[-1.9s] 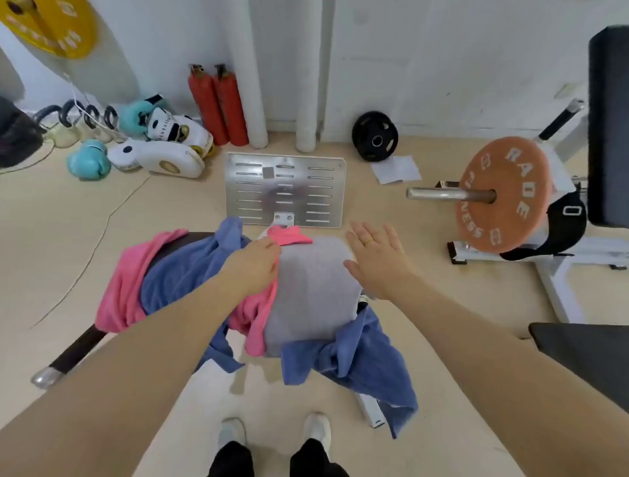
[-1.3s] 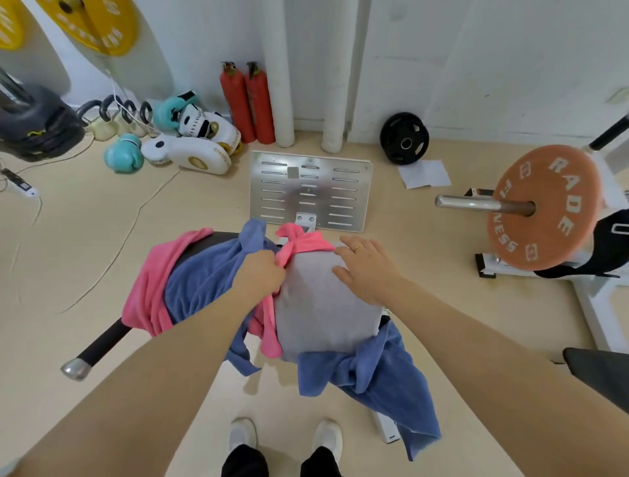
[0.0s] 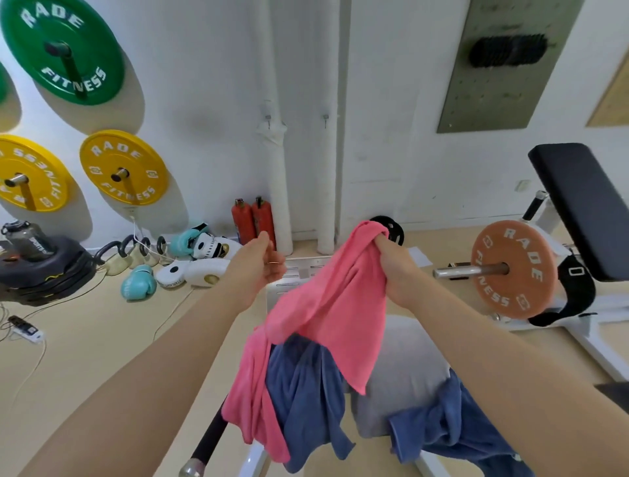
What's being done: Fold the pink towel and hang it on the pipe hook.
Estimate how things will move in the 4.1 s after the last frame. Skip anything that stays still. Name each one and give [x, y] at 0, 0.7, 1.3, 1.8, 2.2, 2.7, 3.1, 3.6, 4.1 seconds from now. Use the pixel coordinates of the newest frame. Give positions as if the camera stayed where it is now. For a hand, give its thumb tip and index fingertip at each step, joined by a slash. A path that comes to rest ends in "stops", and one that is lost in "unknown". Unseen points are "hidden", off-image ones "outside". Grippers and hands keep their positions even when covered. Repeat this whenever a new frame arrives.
pink towel: [339, 300] [366, 274] [397, 260] [417, 261] [445, 257] [441, 273] [439, 277] [458, 296] [433, 287]
left hand: [269, 233]/[276, 248] [317, 258]/[320, 273] [387, 201]/[389, 214] [428, 221]/[418, 203] [415, 219]/[422, 210] [435, 223]/[438, 212] [458, 224]/[453, 236] [454, 258]/[446, 231] [415, 238]/[412, 237]
right hand: [366, 231]/[352, 240] [414, 195]/[390, 196] [393, 206]/[392, 209] [413, 209]/[419, 203] [435, 208]/[448, 212] [452, 235]/[454, 233] [473, 225]/[467, 225] [455, 238]/[446, 239] [457, 246]/[448, 251]

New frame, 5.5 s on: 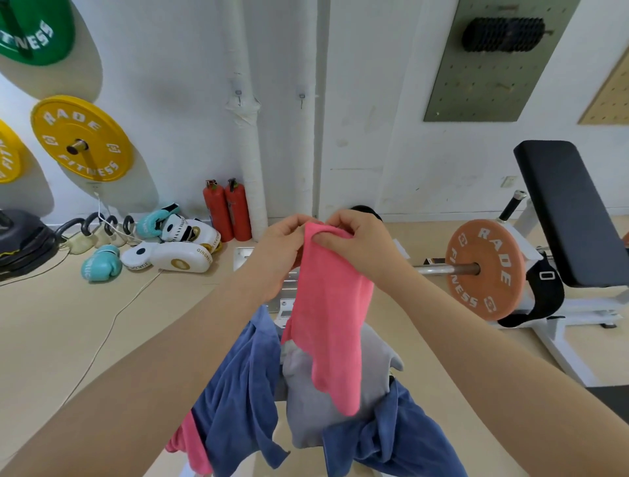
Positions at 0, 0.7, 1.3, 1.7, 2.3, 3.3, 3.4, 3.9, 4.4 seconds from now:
pink towel: [330, 310] [340, 295] [306, 284] [312, 287] [324, 263] [302, 272] [295, 291] [248, 316] [239, 365]
left hand: [316, 226]/[327, 229] [297, 190]/[306, 204] [266, 211]/[272, 221] [238, 221]/[248, 229] [235, 205]/[243, 212] [279, 190]/[293, 184] [275, 192]/[285, 179] [247, 212]/[260, 200] [256, 268]/[273, 247]
right hand: [312, 231]/[322, 237] [347, 254]/[341, 262] [369, 266]/[371, 253] [372, 245]/[375, 248] [388, 218]/[391, 228] [328, 219]/[300, 197] [309, 225]/[284, 202] [243, 217]/[250, 223] [245, 250]/[265, 263]

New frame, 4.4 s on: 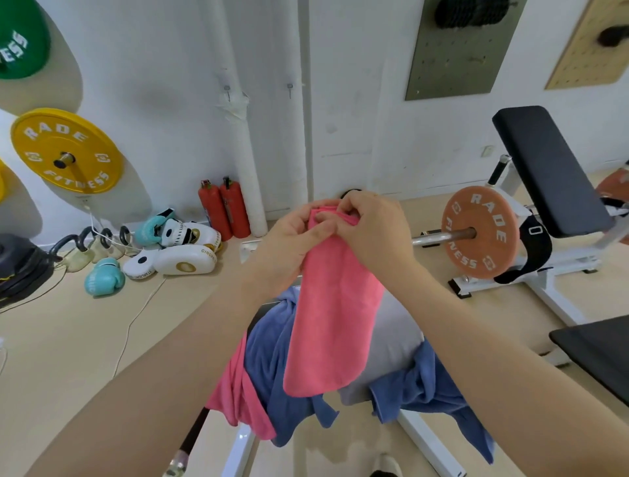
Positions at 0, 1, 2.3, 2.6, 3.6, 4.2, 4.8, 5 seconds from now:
pink towel: [331, 307] [366, 200] [372, 320] [370, 324] [372, 304] [374, 302] [373, 315] [375, 314]
left hand: [333, 224]/[345, 204] [345, 184]/[355, 178] [338, 287]/[340, 294] [343, 286]/[341, 294] [345, 265]/[351, 262] [360, 278]/[354, 286] [358, 293]/[353, 300] [367, 307]/[355, 307]
right hand: [319, 211]/[339, 220] [398, 190]/[387, 185] [364, 275]/[354, 278] [359, 281]/[356, 283] [347, 265]/[347, 263] [351, 258]/[354, 257] [371, 271]/[371, 262] [395, 296]/[397, 292]

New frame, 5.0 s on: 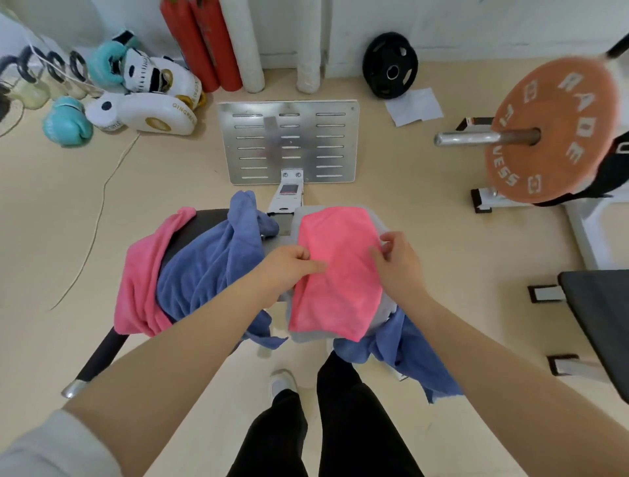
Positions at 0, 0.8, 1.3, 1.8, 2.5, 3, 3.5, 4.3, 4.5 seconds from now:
pink towel: [337, 272] [334, 296] [331, 299] [333, 306] [339, 211] [341, 224] [343, 230] [49, 285] outside
left hand: [327, 263]/[305, 266] [315, 299]/[302, 310] [309, 337]/[308, 323] [275, 305]/[314, 287] [320, 209]/[315, 213] [320, 227]/[324, 224] [365, 246]/[367, 215] [81, 231]/[44, 145] outside
right hand: [375, 249]/[381, 239] [371, 294]/[363, 298] [354, 328]/[357, 318] [382, 292]/[359, 301] [366, 180]/[365, 199] [364, 233]/[373, 230] [376, 263]/[386, 258] [51, 226]/[7, 220] outside

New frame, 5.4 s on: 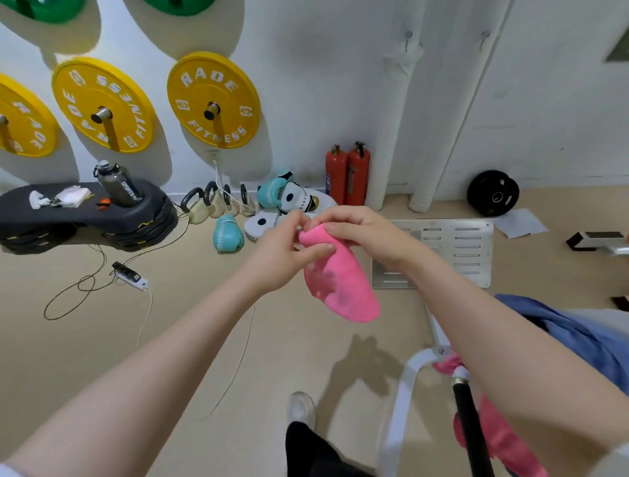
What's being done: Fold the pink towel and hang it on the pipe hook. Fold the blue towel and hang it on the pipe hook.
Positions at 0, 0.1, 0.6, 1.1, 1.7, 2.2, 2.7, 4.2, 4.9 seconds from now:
pink towel: [337, 275] [321, 228] [326, 127] [352, 71] [406, 58] [400, 80] stops
blue towel: [575, 339] [575, 339] [575, 339] [575, 339] [575, 339] [575, 339] [575, 339] [575, 339] [592, 350]
left hand: [334, 246]/[313, 236] [319, 203]/[294, 196] [321, 100]/[326, 102] [351, 50]/[356, 51] [400, 42]/[398, 48] [396, 61]/[392, 69] [377, 72]/[381, 75] [570, 314]/[580, 323] [556, 306]/[570, 319]
right hand: [324, 231]/[306, 231] [321, 196]/[295, 188] [328, 104]/[325, 93] [358, 45]/[361, 42] [416, 39]/[418, 33] [411, 66]/[407, 67] [399, 71]/[398, 71] [614, 380]/[600, 369] [542, 336]/[569, 334]

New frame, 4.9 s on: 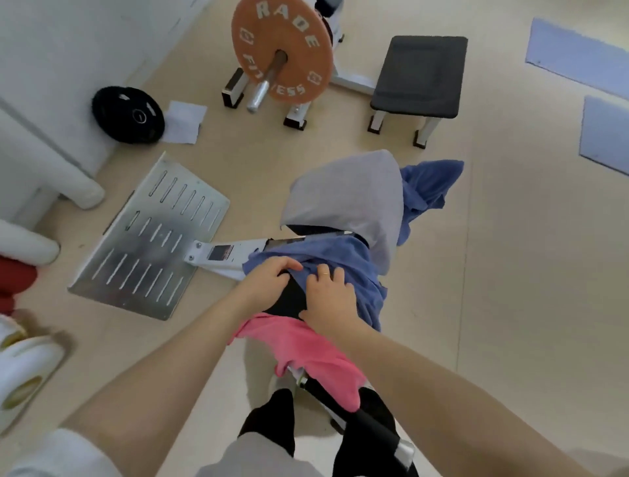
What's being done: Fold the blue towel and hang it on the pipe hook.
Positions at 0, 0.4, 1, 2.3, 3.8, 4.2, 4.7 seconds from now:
blue towel: [329, 266] [338, 282] [395, 376] outside outside outside outside
left hand: [284, 275]/[300, 268] [299, 298]/[315, 284] [325, 378]/[369, 371] outside outside outside outside
right hand: [303, 306]/[311, 275] [333, 286]/[332, 292] [318, 328]/[334, 356] outside outside outside outside

